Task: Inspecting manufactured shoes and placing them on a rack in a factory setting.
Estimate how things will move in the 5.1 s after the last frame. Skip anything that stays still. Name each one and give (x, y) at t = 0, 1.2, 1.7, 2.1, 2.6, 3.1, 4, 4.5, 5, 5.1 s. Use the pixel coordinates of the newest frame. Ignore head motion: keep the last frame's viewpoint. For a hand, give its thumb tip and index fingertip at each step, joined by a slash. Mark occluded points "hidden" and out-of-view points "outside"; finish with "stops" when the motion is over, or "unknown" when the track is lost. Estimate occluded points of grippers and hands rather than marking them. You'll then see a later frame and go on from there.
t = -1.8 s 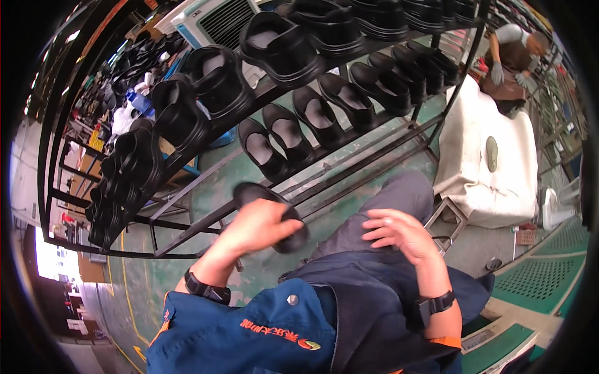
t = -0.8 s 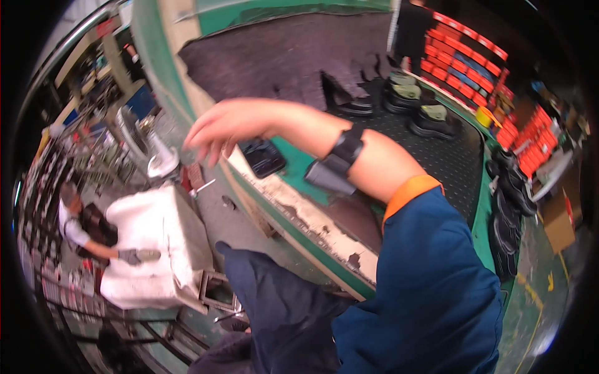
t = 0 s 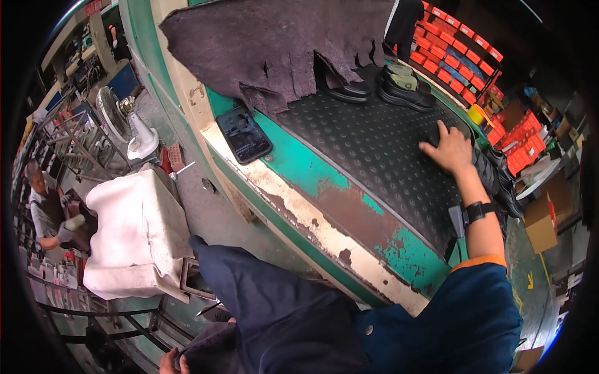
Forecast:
black slip-on shoe: (456, 140) (215, 338) (228, 333) (229, 345) (228, 338) (220, 345) (223, 358) (193, 333) (213, 342) (225, 340)
left hand: (182, 358)/(174, 351) (210, 341)/(208, 330) (198, 306)/(199, 300) (199, 305)/(205, 299) (205, 302)/(201, 297) (179, 308)/(194, 298) (188, 320)/(197, 308) (185, 356)/(181, 324) (204, 358)/(204, 343) (217, 360)/(212, 343)
right hand: (425, 144)/(444, 123) (205, 282)/(204, 293) (208, 290)/(208, 298) (215, 297)/(213, 305) (208, 289)/(207, 299) (191, 310)/(195, 319) (190, 321)/(195, 330) (175, 269)/(176, 286) (173, 280)/(169, 287) (182, 290)/(178, 290)

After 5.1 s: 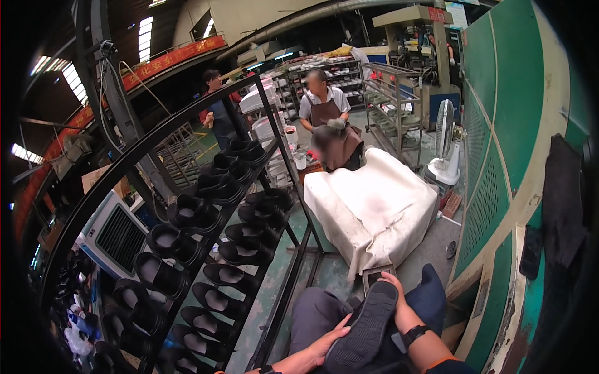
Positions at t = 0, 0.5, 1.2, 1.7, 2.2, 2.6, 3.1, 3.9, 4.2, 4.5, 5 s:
black slip-on shoe: (363, 327) (296, 279) (275, 371) outside hidden hidden hidden hidden outside stops
green shoe last: hidden (351, 281) (363, 207) (363, 207) (363, 207) (363, 207) hidden hidden hidden hidden hidden
black slip-on shoe: hidden hidden hidden hidden hidden hidden hidden hidden (504, 364) (384, 316) (376, 331)
green shoe last: hidden hidden hidden hidden hidden hidden hidden hidden hidden (410, 288) (370, 304)
left hand: (349, 327)/(354, 317) (269, 316)/(295, 277) (279, 368)/(282, 367) outside (230, 340)/(227, 332) (320, 289)/(320, 284) (348, 298)/(350, 291) (369, 313)/(375, 306) (431, 346)/(460, 296) (388, 322)/(397, 297) (369, 321)/(359, 309)
right hand: (385, 276)/(380, 272) (390, 294)/(370, 290) (290, 351)/(282, 353) (302, 341)/(295, 346) (302, 289)/(297, 292) (571, 216)/(564, 214) unknown

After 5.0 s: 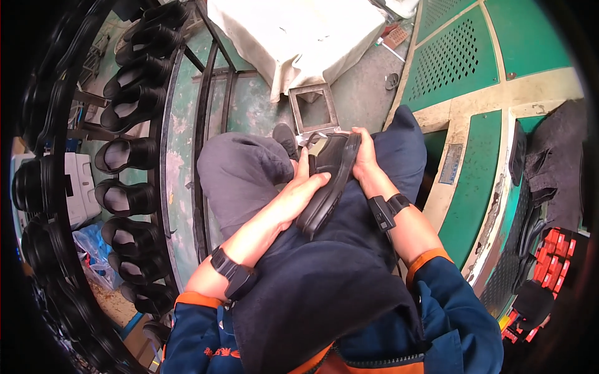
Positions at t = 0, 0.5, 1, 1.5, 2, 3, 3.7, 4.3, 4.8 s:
black slip-on shoe: (328, 182) (315, 188) (316, 190) (303, 192) (304, 199) (316, 175) (229, 158) (235, 208) (210, 276)
green shoe last: (317, 145) hidden hidden hidden hidden hidden (307, 140) (288, 19) (288, 19)
left hand: (323, 175)/(300, 151) (325, 137)/(321, 136) (317, 137)/(320, 134) (310, 125)/(323, 135) (309, 138)/(329, 139) (271, 183)/(319, 163) (230, 247)/(243, 159) (250, 256)/(201, 213) (197, 267)/(204, 259)
right hand: (356, 128)/(338, 132) (350, 137)/(336, 136) (347, 133)/(334, 138) (321, 131)/(307, 139) (318, 142)/(305, 149) (360, 101)/(331, 102) (367, 148)/(332, 144) (268, 143)/(224, 167) (269, 199)/(254, 204)

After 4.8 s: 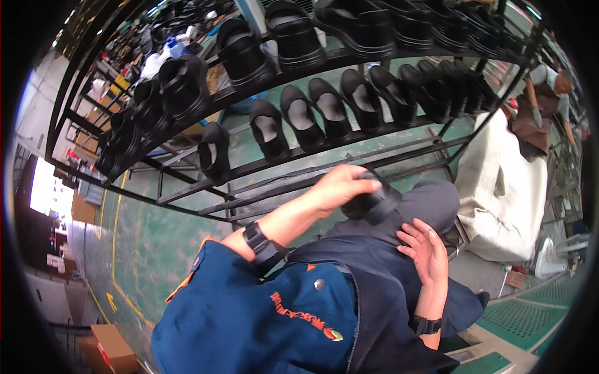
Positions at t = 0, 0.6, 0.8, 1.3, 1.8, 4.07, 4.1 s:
black slip-on shoe: (373, 198) (368, 191) (364, 187) (427, 139) (460, 128) stops
left hand: (377, 185)/(377, 190) (372, 182)/(371, 185) (371, 178)/(370, 180) (437, 148)/(433, 141) (464, 176)/(468, 173) (470, 292)/(479, 291) (474, 297)/(484, 297)
right hand: (432, 230)/(415, 220) (456, 238)/(444, 229) (455, 240)/(443, 231) (460, 260)/(453, 250) (467, 247)/(460, 238) unknown

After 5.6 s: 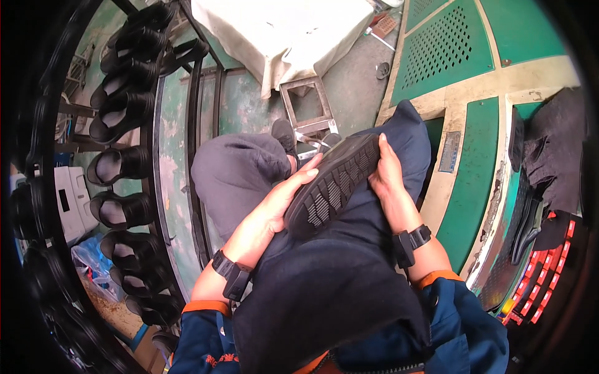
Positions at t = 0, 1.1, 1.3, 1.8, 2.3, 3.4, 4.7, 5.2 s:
black slip-on shoe: (332, 184) (301, 192) (301, 202) (319, 178) (320, 205) (233, 249) hidden hidden
left hand: (313, 169)/(323, 159) (310, 119)/(317, 123) (318, 129)/(330, 134) (298, 156)/(326, 168) (290, 208)/(310, 184) (275, 270)/(264, 254) (154, 330)/(154, 332) (252, 130)/(241, 125)
right hand: (382, 134)/(366, 136) (320, 125)/(308, 131) (317, 136)/(309, 140) (349, 93)/(329, 107) (355, 96)/(327, 105) (268, 243)/(238, 225) (271, 188)/(257, 192) (544, 97)/(534, 81)

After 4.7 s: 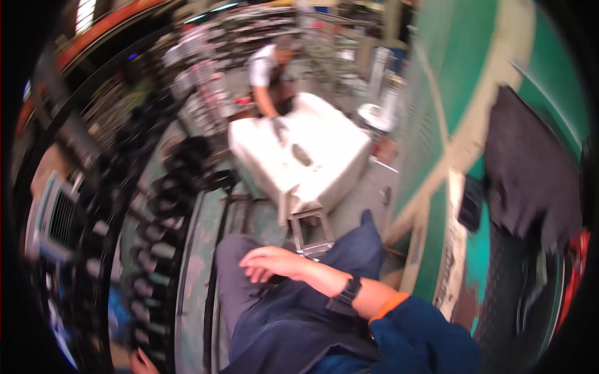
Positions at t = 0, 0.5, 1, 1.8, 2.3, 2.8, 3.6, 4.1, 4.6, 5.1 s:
black slip-on shoe: hidden (537, 293) (524, 295) (314, 271) (303, 272) (302, 269) (292, 281) (288, 284) (284, 285) (290, 252)
green shoe last: hidden (545, 268) (541, 272) (320, 239) hidden hidden hidden hidden hidden hidden
left hand: (137, 347)/(135, 349) (244, 230)/(240, 227) (275, 246)/(272, 243) (308, 264)/(323, 251) (289, 259)/(302, 261) (288, 255)/(305, 263) (277, 264)/(285, 264) (295, 237)/(304, 243) (287, 237)/(302, 243) (259, 242)/(288, 232)
right hand: (248, 262)/(242, 267) (465, 143)/(459, 137) (535, 282)/(531, 298) (391, 219)/(373, 218) (341, 232)/(330, 237) (342, 233)/(330, 238) (321, 238)/(310, 244) (298, 243)/(291, 247) (299, 240)/(289, 244) (328, 211)/(310, 215)

